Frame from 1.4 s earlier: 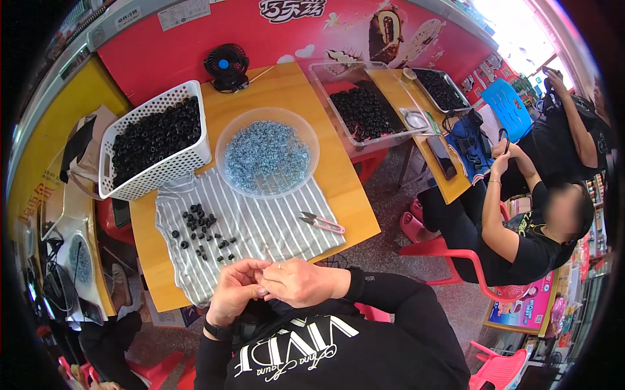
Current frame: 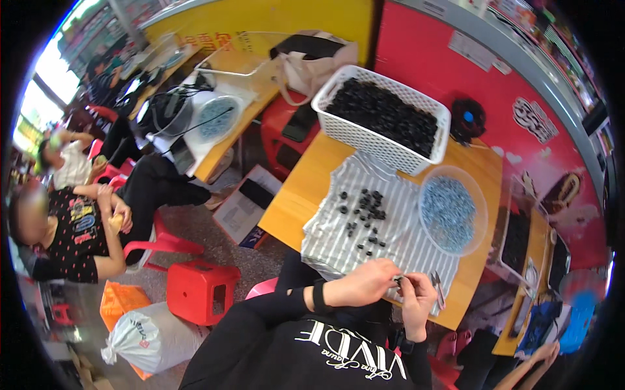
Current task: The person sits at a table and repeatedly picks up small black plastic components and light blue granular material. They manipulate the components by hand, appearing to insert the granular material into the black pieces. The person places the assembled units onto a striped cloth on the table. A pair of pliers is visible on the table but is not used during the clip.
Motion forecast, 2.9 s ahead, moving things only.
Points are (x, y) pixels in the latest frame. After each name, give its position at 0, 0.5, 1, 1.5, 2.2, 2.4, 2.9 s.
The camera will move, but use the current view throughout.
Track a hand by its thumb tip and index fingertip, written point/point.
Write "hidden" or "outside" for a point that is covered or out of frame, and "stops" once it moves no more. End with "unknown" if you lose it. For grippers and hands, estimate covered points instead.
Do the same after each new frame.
small black plastic component: (398, 281) (402, 278) (405, 276) (409, 273) (398, 288) stops
left hand: (394, 285)/(397, 275) (389, 285)/(388, 279) (395, 285)/(389, 280) (409, 284)/(409, 268) (399, 294)/(401, 280) (395, 294)/(399, 280) (390, 296)/(398, 283)
right hand: (405, 279)/(404, 278) (404, 277)/(406, 282) (402, 278)/(404, 284) (415, 279)/(412, 267) (397, 293)/(396, 275) (396, 296)/(400, 276) (393, 297)/(401, 277)

